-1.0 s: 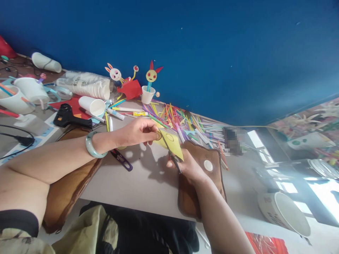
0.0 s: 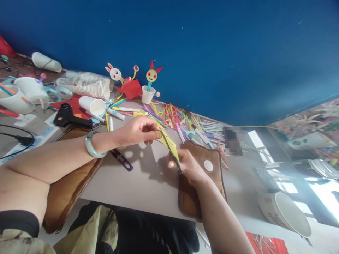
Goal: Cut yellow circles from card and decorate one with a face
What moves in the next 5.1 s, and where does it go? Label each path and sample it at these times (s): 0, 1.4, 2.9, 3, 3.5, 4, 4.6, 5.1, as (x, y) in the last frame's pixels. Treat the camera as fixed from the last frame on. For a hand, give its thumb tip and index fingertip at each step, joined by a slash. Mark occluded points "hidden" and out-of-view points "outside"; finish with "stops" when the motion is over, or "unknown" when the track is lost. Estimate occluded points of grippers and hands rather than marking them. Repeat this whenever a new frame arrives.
yellow card sheet: (169, 143) (173, 146) (172, 146) (172, 145) (172, 146) (171, 146) (171, 146) (170, 136)
small yellow card circle: (158, 134) (158, 134) (158, 134) (158, 134) (157, 134) (157, 135) (156, 135) (151, 138)
left hand: (164, 136)/(155, 136) (160, 134)/(156, 136) (158, 133)/(155, 139) (157, 134)/(155, 140) (155, 135)/(153, 141) (154, 136)/(152, 142) (155, 136)/(152, 143) (152, 136)/(147, 140)

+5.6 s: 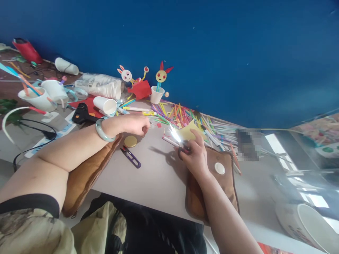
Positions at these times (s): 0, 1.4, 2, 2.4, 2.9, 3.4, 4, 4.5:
yellow card sheet: (189, 132) hidden (182, 140) (172, 155) (174, 137) (171, 104) (165, 103) (170, 104)
dark-handled scissors: (180, 143) hidden (193, 142) (190, 144) (193, 144) (193, 144) (180, 147) (180, 147)
left hand: (141, 133)/(143, 136) (124, 136)/(126, 140) (150, 132)/(151, 132) (166, 146)/(182, 140) (163, 133)/(162, 137) (162, 116)/(164, 114) (166, 119)/(167, 109) (168, 125)/(169, 117)

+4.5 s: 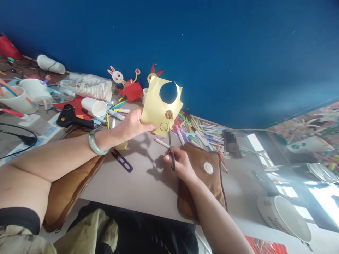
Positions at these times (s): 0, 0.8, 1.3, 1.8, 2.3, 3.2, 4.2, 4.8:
yellow card sheet: (160, 107) (159, 110) (162, 107) (163, 107) (166, 110) (165, 113) (165, 117) (165, 117)

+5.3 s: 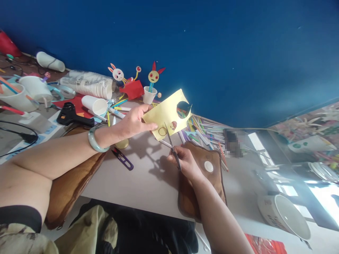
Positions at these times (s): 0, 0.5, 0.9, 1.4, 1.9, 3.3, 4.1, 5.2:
yellow card sheet: (167, 116) (170, 115) (173, 118) (174, 120) (176, 122) (175, 123) (176, 124) (174, 130)
left hand: (159, 126)/(160, 116) (159, 125)/(159, 114) (158, 124)/(158, 112) (159, 123)/(159, 111) (161, 130)/(165, 114) (160, 131)/(163, 121) (159, 129)/(159, 119) (162, 129)/(160, 125)

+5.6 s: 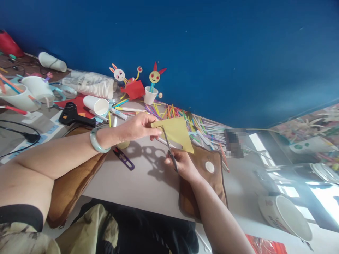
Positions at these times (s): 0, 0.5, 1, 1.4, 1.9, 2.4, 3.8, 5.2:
yellow card sheet: (175, 133) (175, 134) (174, 135) (172, 135) (172, 136) (172, 137) stops

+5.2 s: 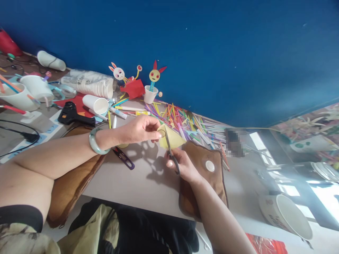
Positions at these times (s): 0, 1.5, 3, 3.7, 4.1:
yellow card sheet: (172, 138) (165, 130) (172, 140) stops
left hand: (163, 136)/(158, 137) (158, 123)/(153, 127) (163, 136)/(159, 140) stops
right hand: (166, 162)/(169, 163) (161, 160)/(158, 163) (166, 161)/(169, 165) (167, 161)/(170, 164) (167, 162)/(172, 165)

